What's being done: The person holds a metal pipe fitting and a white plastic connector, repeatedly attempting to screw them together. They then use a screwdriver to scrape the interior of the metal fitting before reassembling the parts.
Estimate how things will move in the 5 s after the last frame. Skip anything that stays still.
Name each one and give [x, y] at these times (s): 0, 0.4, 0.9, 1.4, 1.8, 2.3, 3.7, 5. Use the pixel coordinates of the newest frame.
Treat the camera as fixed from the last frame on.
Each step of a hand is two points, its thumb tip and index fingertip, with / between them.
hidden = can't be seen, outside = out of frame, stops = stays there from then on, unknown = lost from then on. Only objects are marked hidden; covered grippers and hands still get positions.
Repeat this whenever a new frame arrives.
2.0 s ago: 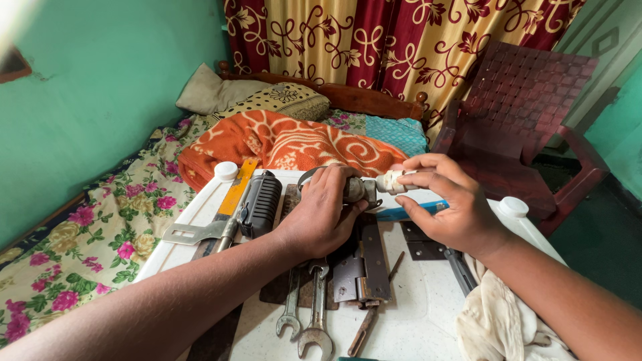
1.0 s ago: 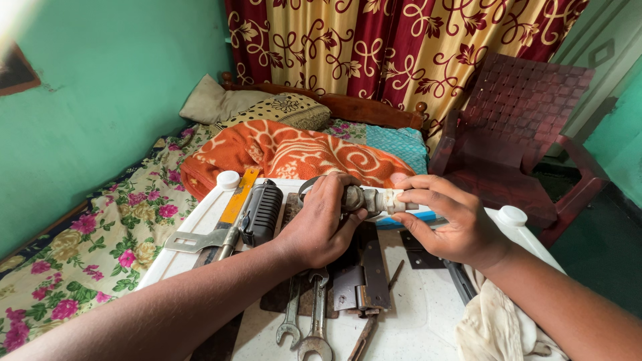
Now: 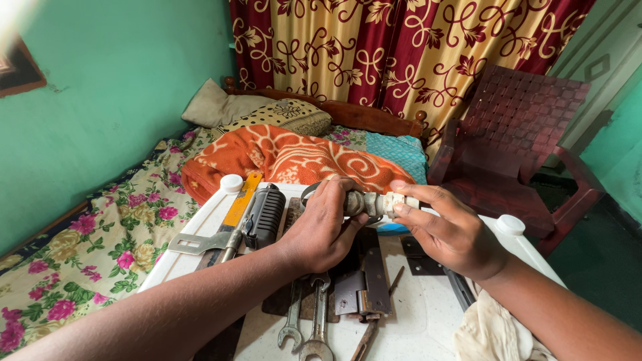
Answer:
right hand: [404, 220]/[399, 208] [398, 217]/[396, 189] [397, 222]/[394, 199] [399, 223]/[401, 198] [395, 229]/[402, 201] [395, 228]/[398, 197] stops

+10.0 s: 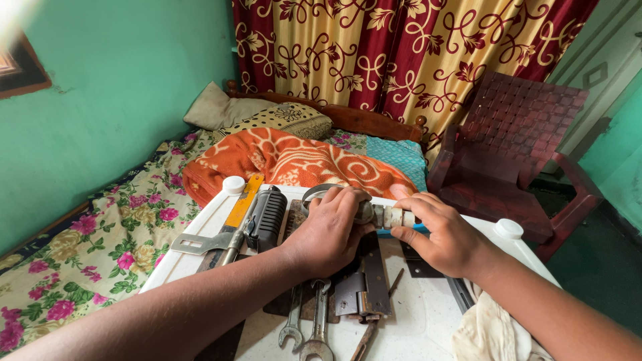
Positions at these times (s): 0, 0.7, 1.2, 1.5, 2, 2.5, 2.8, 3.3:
metal pipe valve fitting: [361, 213] [361, 207] [373, 185] [374, 185] [372, 187] [371, 186] [393, 162] [321, 249]
white plastic connector: [399, 218] [396, 209] [408, 191] [410, 191] [408, 191] [407, 190] [432, 176] [364, 235]
yellow and black hacksaw blade: [232, 225] [232, 225] [232, 225] [216, 251] [215, 250] [205, 227] [242, 174] [386, 112]
left hand: [368, 229]/[367, 199] [370, 184]/[367, 131] [269, 162]/[234, 179] [252, 210]/[221, 209] [246, 209]/[230, 213] [232, 184]/[223, 188] [267, 147]/[251, 147] [366, 110]/[366, 107]
right hand: [396, 231]/[397, 205] [398, 221]/[394, 193] [406, 206]/[413, 177] [407, 205]/[414, 177] [409, 207]/[414, 176] [409, 206]/[413, 176] [425, 189]/[441, 162] [374, 245]/[373, 220]

